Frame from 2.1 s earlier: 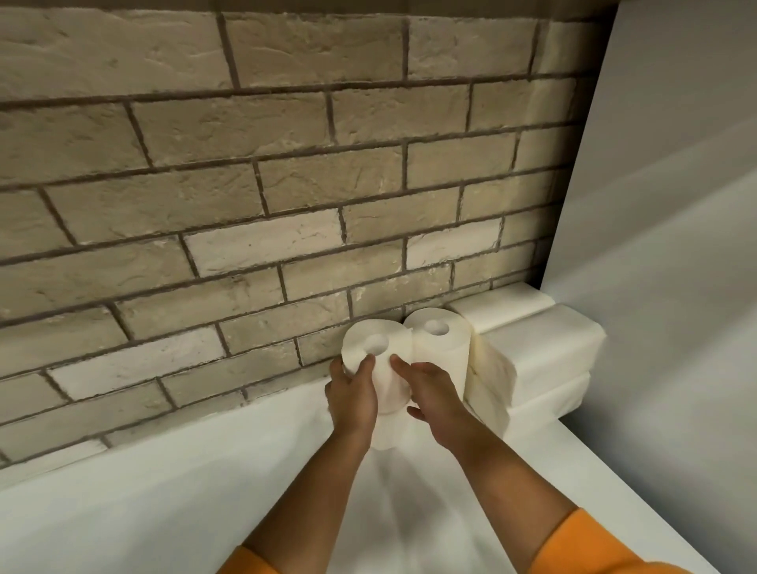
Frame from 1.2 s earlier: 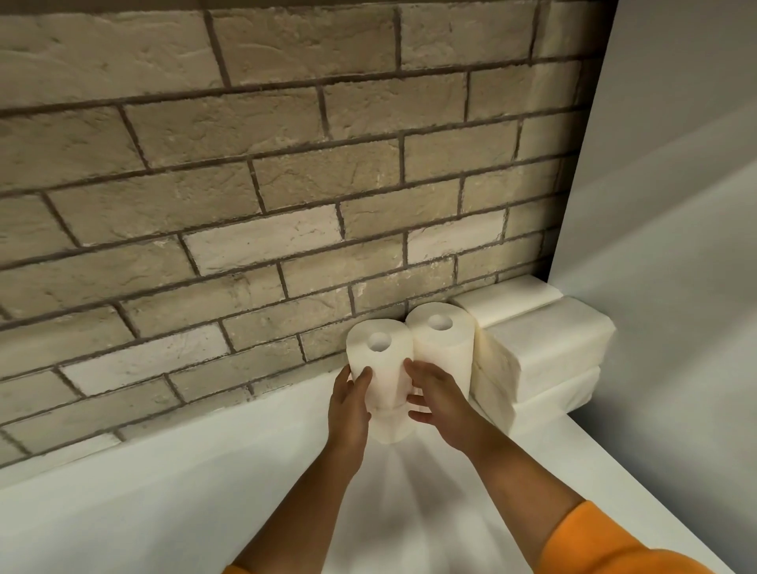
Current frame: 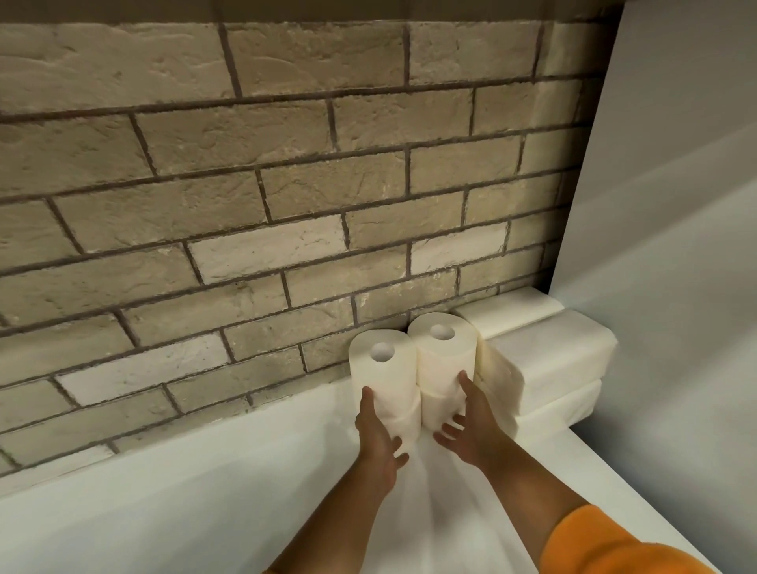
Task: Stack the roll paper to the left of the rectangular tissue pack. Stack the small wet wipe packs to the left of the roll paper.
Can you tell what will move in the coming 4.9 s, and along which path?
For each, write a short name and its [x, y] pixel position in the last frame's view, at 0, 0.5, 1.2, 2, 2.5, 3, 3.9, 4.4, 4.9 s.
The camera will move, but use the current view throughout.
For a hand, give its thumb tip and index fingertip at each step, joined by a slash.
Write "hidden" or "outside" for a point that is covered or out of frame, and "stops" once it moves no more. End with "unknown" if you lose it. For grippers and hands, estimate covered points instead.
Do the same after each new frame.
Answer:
left hand: [369, 389]/[375, 409] [380, 423]/[384, 435] outside outside outside outside outside outside outside
right hand: [458, 370]/[451, 393] [453, 422]/[450, 435] outside outside outside outside outside outside outside

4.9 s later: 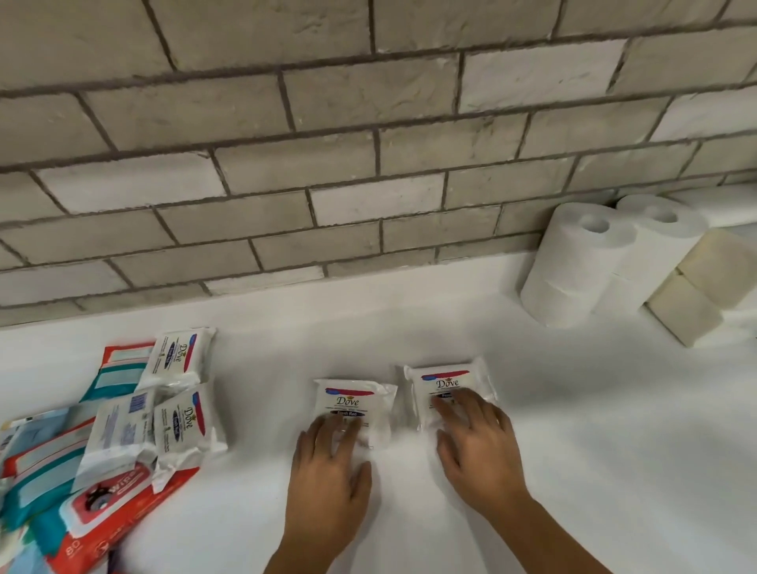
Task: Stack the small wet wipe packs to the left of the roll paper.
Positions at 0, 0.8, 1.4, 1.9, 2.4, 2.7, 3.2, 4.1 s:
small white Dove wipe pack: [352, 408] [436, 309] stops
small white Dove wipe pack: [450, 389] [499, 300] stops
small white Dove wipe pack: outside outside outside outside outside outside outside [69, 480]
small white Dove wipe pack: [188, 426] [188, 426] [188, 426] [188, 426] [179, 422] [187, 427] [180, 424] [208, 494]
left hand: [364, 469]/[358, 427] [465, 349]/[450, 316] [284, 482]/[294, 478] [73, 518]/[85, 511] outside outside outside [33, 478]/[117, 448]
right hand: [449, 437]/[438, 403] [491, 335]/[489, 301] [326, 481]/[317, 474] [156, 497]/[192, 452] [147, 449]/[200, 400] [166, 454]/[205, 433] [135, 464]/[216, 420] [200, 519]/[239, 463]

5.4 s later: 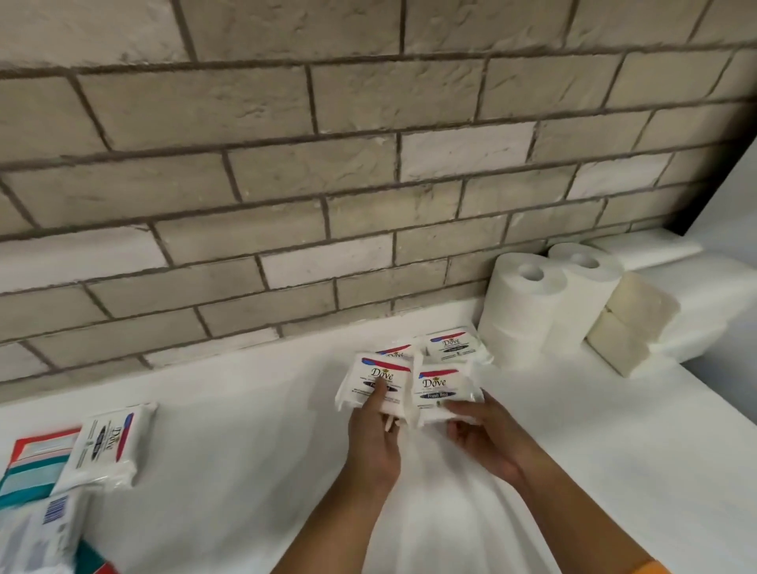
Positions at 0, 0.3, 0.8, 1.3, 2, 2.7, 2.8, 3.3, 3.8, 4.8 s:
small white Dove wipe pack: [376, 383] [387, 352] [397, 354] [402, 353] stops
small white Dove wipe pack: [444, 388] [452, 342] [455, 340] stops
small white Dove wipe pack: [41, 535] [41, 535] [41, 535] [41, 535] [41, 535] [41, 535] [41, 535] [41, 535] [66, 532] [63, 559]
small white Dove wipe pack: [109, 445] [109, 445] [109, 445] [109, 445] [109, 445] [109, 445] [109, 445] [109, 445] [106, 445] [223, 492]
left hand: [390, 381]/[387, 372] [402, 352]/[386, 353] [421, 371]/[386, 358] [425, 375]/[385, 355] [332, 406]/[323, 394] [62, 517]/[72, 514] [29, 529]/[40, 528] outside [36, 560]/[4, 531] outside/[25, 556]
right hand: [444, 402]/[441, 386] [471, 343]/[467, 343] [450, 356]/[455, 355] [453, 351]/[452, 356] [395, 397]/[391, 396] [223, 448]/[220, 452] [198, 456]/[197, 459] [100, 483]/[102, 487] [62, 505]/[81, 456] [183, 560]/[244, 481]

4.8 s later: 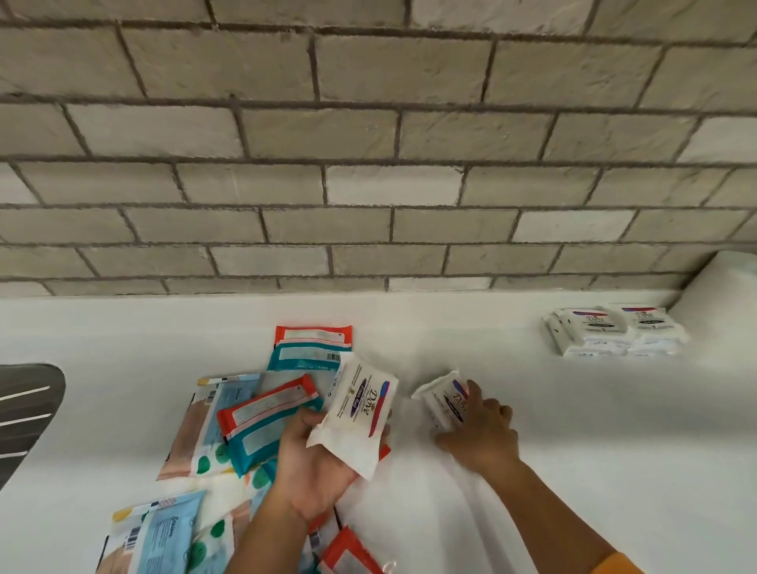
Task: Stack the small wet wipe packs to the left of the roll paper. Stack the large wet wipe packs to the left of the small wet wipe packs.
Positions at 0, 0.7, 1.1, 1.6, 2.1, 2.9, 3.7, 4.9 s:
small white Dove wipe pack: [356, 411] [366, 425] [462, 415] [556, 350] [574, 309] [583, 313] [600, 313] [598, 315]
small white Dove wipe pack: [447, 400] [467, 439] [531, 402] [659, 355] [653, 313] stops
left hand: [334, 413]/[369, 393] [396, 425]/[375, 393] [497, 410]/[495, 393] [586, 339]/[579, 333] [621, 311]/[574, 316] [618, 317]/[589, 332] [632, 317]/[602, 312] [391, 497]/[397, 493]
right hand: [435, 438]/[469, 394] [483, 464]/[483, 422] [552, 434]/[540, 405] [681, 366]/[672, 357] [673, 322]/[674, 325] [676, 325]/[677, 325] [655, 341]/[653, 324] [491, 482]/[481, 471]

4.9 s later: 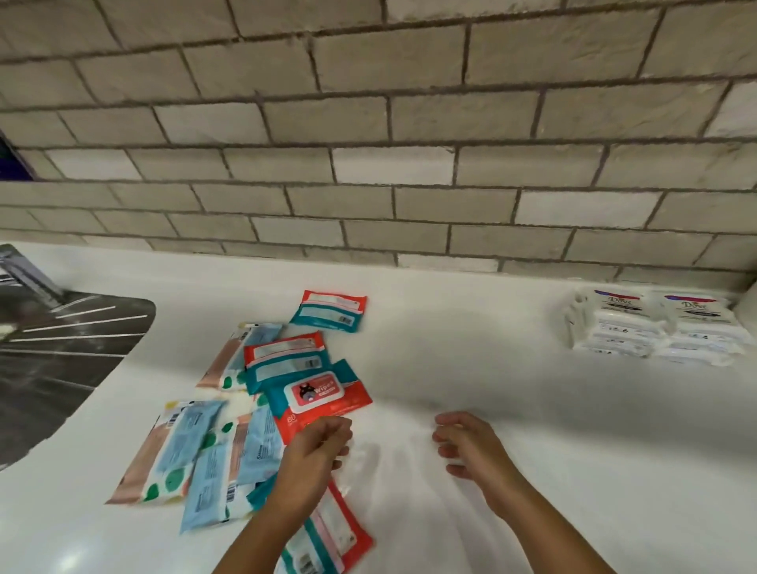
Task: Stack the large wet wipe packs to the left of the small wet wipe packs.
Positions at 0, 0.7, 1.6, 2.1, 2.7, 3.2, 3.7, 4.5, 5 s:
large red and teal wipe pack: [316, 396] [316, 396] [331, 400] [300, 397] [315, 373] [373, 393] [379, 371] [437, 442] [499, 396]
large red and teal wipe pack: [322, 530] [322, 530] [314, 499] [393, 436] [397, 398] [425, 387] [449, 417] [481, 434] [502, 365]
left hand: [342, 426]/[349, 425] [279, 428]/[284, 418] [323, 426]/[315, 382] [291, 386]/[290, 381] [286, 369]/[299, 358] [351, 389]/[360, 378] [371, 357]/[377, 354] [491, 384]/[477, 398] [497, 347]/[487, 345]
right hand: [440, 438]/[435, 428] [315, 458]/[328, 460] [273, 537]/[305, 445] [369, 434]/[368, 418] [381, 400]/[387, 385] [401, 362]/[397, 366] [445, 385]/[434, 385] [486, 454]/[462, 421] [515, 355]/[529, 350]

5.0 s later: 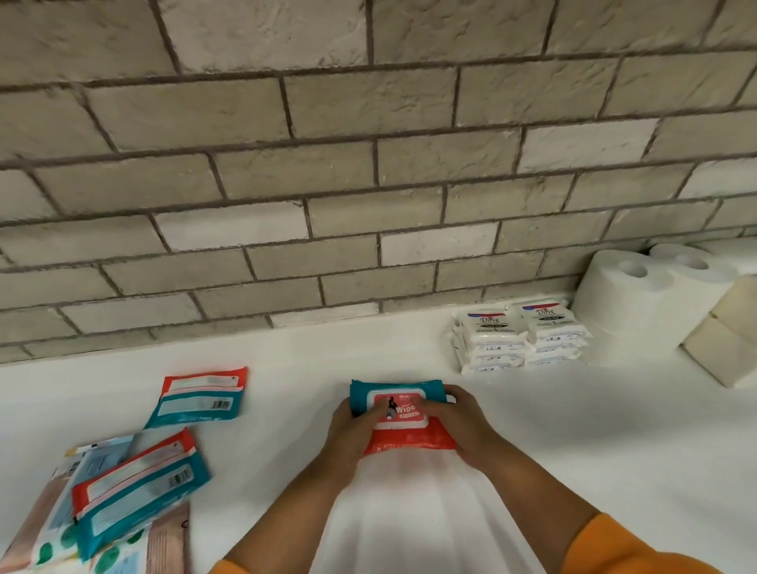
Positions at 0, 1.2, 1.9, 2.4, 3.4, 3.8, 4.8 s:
large red and teal wipe pack: [405, 445] [403, 384] [420, 379] stops
large red and teal wipe pack: [401, 412] [415, 357] stops
large red and teal wipe pack: [140, 490] [140, 490] [140, 490] [140, 490] [161, 460] [187, 460] [270, 461]
large red and teal wipe pack: [199, 396] [199, 396] [199, 396] [199, 396] [199, 396] [199, 396] [216, 399]
left hand: [390, 400]/[382, 396] [396, 358]/[377, 364] [258, 491]/[268, 488] [117, 541]/[119, 530] [114, 442]/[138, 420] [102, 437]/[174, 424] [211, 405]/[191, 399]
right hand: [410, 402]/[423, 389] [413, 385]/[417, 353] [327, 469]/[320, 465] [191, 521]/[194, 505] [164, 491]/[178, 505] [153, 495]/[172, 480] [243, 488]/[261, 472]

